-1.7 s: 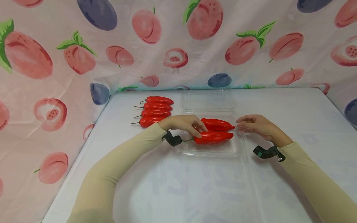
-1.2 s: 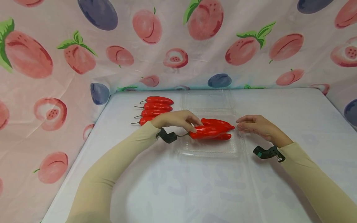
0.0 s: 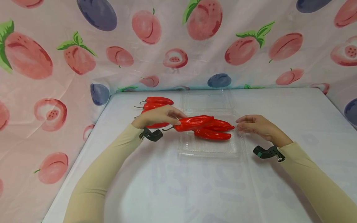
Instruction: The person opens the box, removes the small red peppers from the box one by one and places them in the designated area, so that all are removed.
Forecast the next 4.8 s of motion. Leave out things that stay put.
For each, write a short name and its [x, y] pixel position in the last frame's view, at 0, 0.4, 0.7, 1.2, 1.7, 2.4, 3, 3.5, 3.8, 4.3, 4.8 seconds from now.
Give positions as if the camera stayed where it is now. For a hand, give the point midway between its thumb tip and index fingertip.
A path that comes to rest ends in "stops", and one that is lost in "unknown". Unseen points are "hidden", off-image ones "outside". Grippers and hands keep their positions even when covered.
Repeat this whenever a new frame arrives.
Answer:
red pepper: [194, 123] [187, 121] [183, 120] [175, 121] [167, 122] [159, 125] [157, 127] [154, 130] stops
left hand: [185, 122] [179, 120] [175, 119] [166, 120] [158, 120] [152, 123] [150, 125] [148, 128] [147, 128] stops

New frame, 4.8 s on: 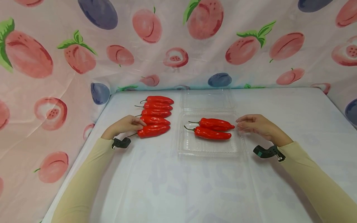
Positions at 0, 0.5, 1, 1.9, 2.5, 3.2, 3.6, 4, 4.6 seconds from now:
left hand: [145, 127] [145, 129] [142, 127] [142, 121] [152, 115] [172, 111] [183, 113] [193, 116] [203, 119]

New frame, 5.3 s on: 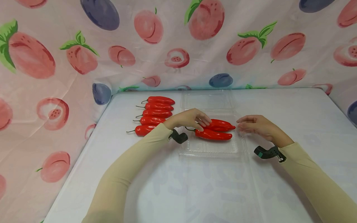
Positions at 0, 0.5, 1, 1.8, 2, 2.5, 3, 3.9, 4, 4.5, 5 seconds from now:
red pepper: [213, 134] [213, 134] [213, 136] [214, 138] [214, 138] [215, 140] [215, 142] [215, 142] [215, 142] [216, 137] [211, 131]
left hand: [208, 127] [208, 131] [209, 134] [211, 136] [211, 137] [210, 139] [210, 140] [210, 139] [210, 139] [210, 136] [204, 129]

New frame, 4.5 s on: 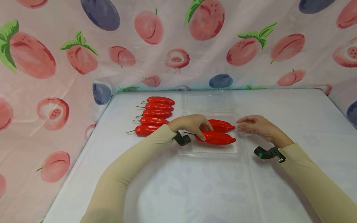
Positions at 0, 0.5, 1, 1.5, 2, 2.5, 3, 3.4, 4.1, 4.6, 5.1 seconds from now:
red pepper: [216, 138] [211, 131] [201, 126] [188, 122] [176, 117] [162, 111] [148, 105] [140, 104] [130, 107] [126, 110] [126, 112]
left hand: [210, 136] [204, 129] [195, 125] [183, 121] [170, 117] [157, 110] [143, 105] [136, 105] [127, 107] [124, 111] [123, 112]

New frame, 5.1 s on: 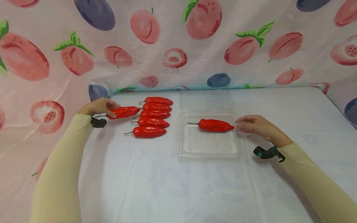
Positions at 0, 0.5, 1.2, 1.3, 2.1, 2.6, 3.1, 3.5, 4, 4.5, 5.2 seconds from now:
left hand: [121, 113] [121, 114] [122, 115] [122, 114] [121, 113] [121, 112] [118, 109] [114, 108] [112, 107] [123, 106] [146, 106]

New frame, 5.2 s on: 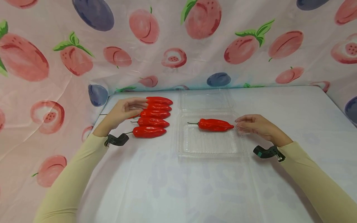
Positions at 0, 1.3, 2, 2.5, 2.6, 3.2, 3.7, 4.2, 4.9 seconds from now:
left hand: [146, 106] [190, 114] [204, 116] [208, 118] [208, 119] [211, 122] [210, 122] [210, 124] [210, 126]

